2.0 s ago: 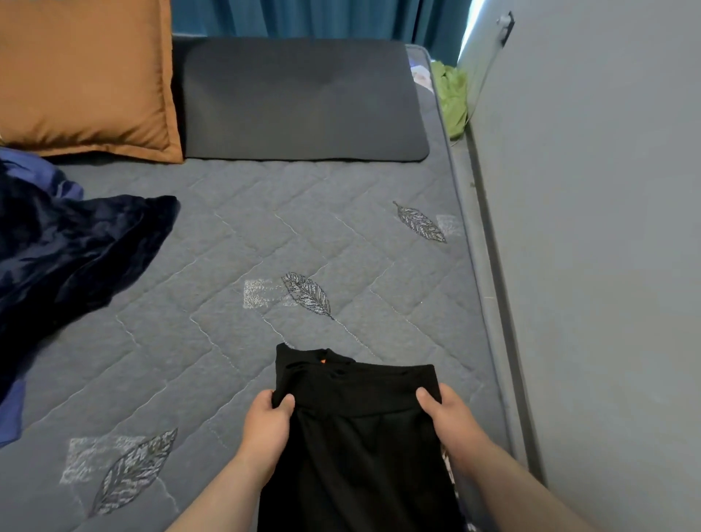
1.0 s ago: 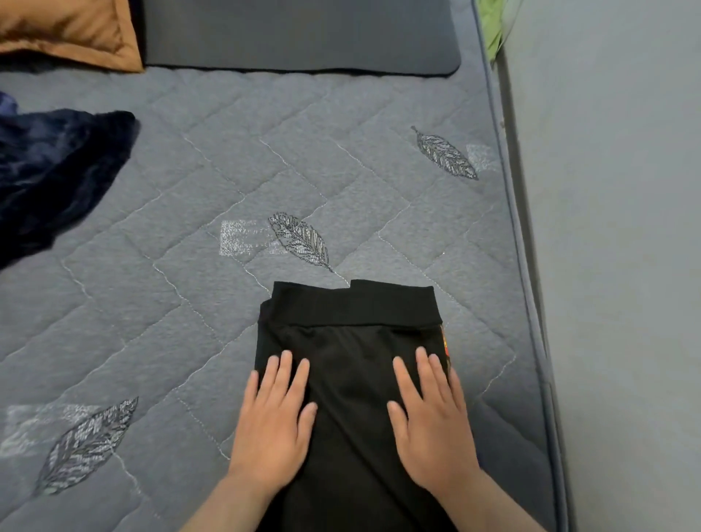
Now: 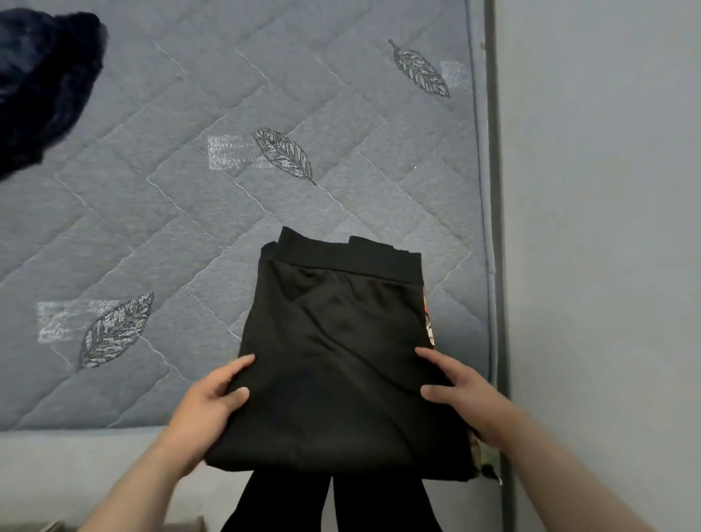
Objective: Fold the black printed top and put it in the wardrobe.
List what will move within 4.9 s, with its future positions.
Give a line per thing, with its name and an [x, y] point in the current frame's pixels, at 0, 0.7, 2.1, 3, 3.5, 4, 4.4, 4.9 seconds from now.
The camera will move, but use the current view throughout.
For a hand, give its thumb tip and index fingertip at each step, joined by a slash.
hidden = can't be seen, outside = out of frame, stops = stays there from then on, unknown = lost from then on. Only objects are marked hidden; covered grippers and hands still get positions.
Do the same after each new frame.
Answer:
black printed top: [342, 362] [344, 208] [320, 241] [330, 308] stops
left hand: [244, 395]/[256, 360] [194, 146]/[207, 141] [257, 217]/[266, 204] [250, 365]/[257, 341] [310, 332]/[307, 281] [312, 335]/[311, 277] stops
right hand: [420, 395]/[411, 355] [475, 143]/[454, 141] [327, 242]/[322, 225] [383, 355]/[353, 308] [339, 321]/[347, 270] [340, 324]/[351, 268] stops

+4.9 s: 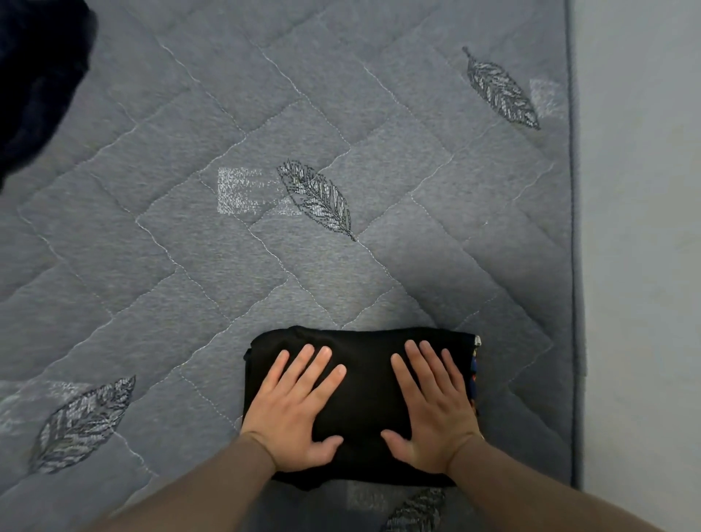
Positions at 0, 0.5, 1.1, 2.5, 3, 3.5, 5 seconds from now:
left hand: [334, 443]/[342, 363] [331, 430]/[251, 391] unknown
right hand: [382, 433]/[395, 352] [415, 412]/[478, 365] unknown

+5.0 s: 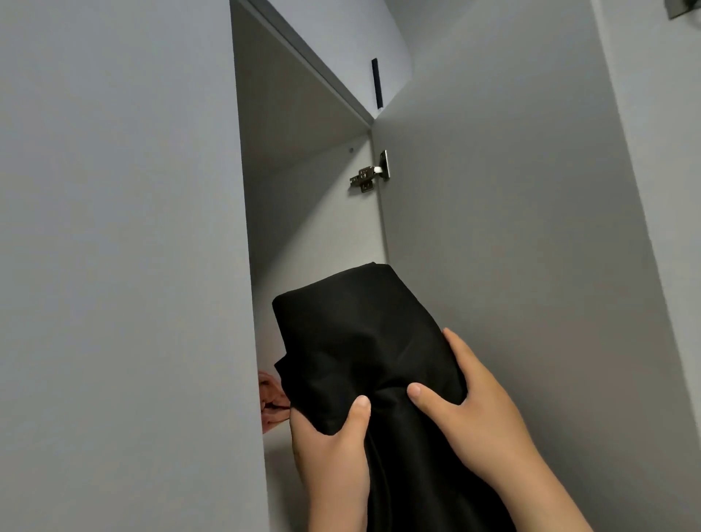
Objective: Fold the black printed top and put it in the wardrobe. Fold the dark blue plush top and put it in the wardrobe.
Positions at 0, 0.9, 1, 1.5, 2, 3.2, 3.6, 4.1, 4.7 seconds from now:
black printed top: [378, 389] [331, 415] [331, 413] [320, 415] [311, 409] [315, 406] [315, 414] [315, 414] hidden
left hand: [362, 395]/[310, 376] [342, 396]/[314, 394] [337, 394]/[309, 392] [330, 385]/[305, 389] [316, 382]/[287, 391] [346, 390]/[334, 387] [398, 447]/[396, 412] outside unknown
right hand: [414, 388]/[441, 320] [374, 400]/[365, 388] [363, 401]/[361, 387] [359, 392]/[354, 375] [337, 405]/[333, 385] [373, 402]/[374, 373] [425, 449]/[420, 402] outside unknown

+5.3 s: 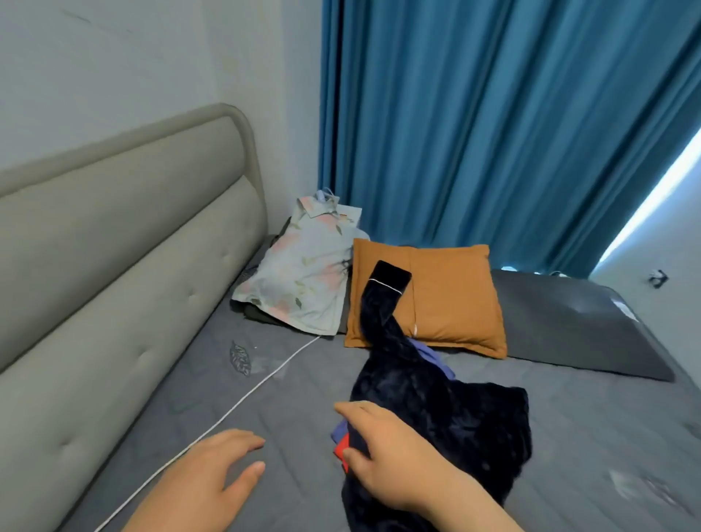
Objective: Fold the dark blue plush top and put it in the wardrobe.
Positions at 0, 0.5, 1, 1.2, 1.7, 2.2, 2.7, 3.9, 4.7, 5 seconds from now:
dark blue plush top: [433, 422] [433, 422] [433, 422] [433, 422] [445, 431] [465, 411] [536, 367] [619, 228] [622, 217] [582, 251]
left hand: [267, 459]/[273, 430] [383, 453]/[391, 444] [420, 461]/[422, 451] [411, 502]/[408, 484] outside/[382, 520] [403, 468]/[398, 459] [423, 359]/[440, 353] [597, 183]/[600, 168] [555, 221]/[542, 213] unknown
right hand: [341, 445]/[333, 398] [506, 521]/[510, 468] [512, 510]/[509, 472] [470, 530]/[465, 496] outside/[424, 531] [447, 487]/[450, 489] [522, 407]/[510, 393] [690, 125]/[656, 139] outside/[694, 68] outside/[698, 66]

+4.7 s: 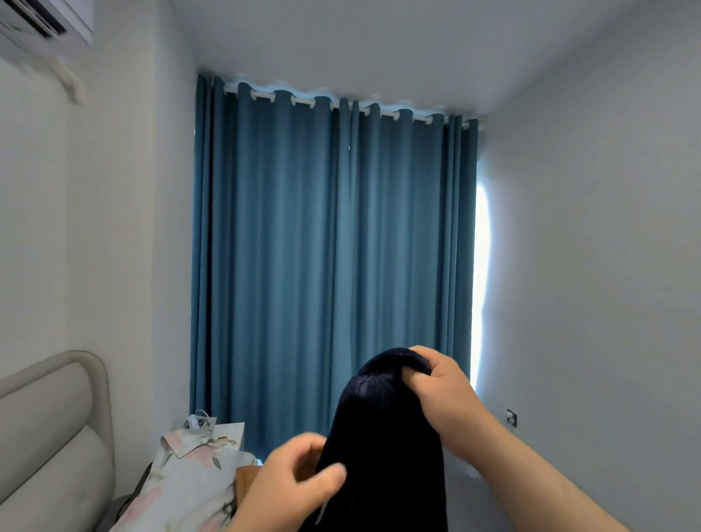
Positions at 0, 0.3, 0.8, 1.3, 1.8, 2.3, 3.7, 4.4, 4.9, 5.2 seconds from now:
dark blue plush top: [383, 455] [387, 472] [369, 483] [415, 478] [531, 501] outside outside outside outside outside
right hand: [397, 371]/[383, 368] [405, 366]/[388, 360] [468, 415]/[477, 424] [546, 371]/[527, 379] [648, 385]/[631, 388] outside outside outside outside outside

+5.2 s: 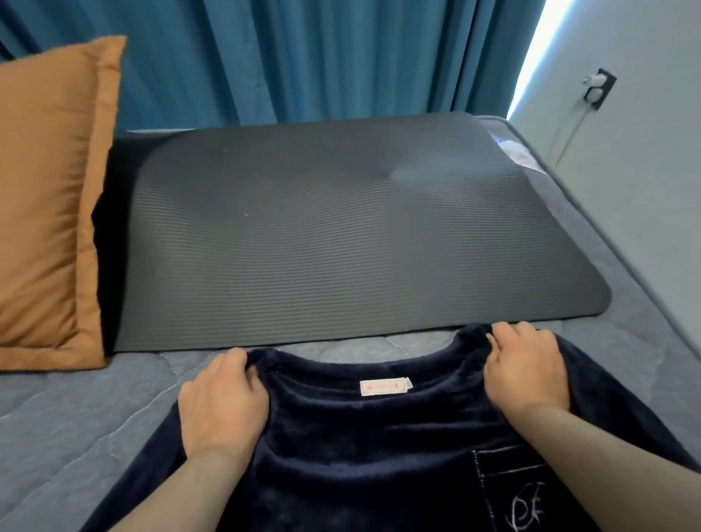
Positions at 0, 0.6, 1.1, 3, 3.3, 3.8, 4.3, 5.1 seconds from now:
dark blue plush top: [378, 461] [389, 509] [366, 531] outside outside outside outside [381, 492]
left hand: [243, 371]/[248, 384] [247, 361]/[244, 374] [296, 510]/[258, 446] unknown
right hand: [495, 337]/[500, 352] outside outside unknown

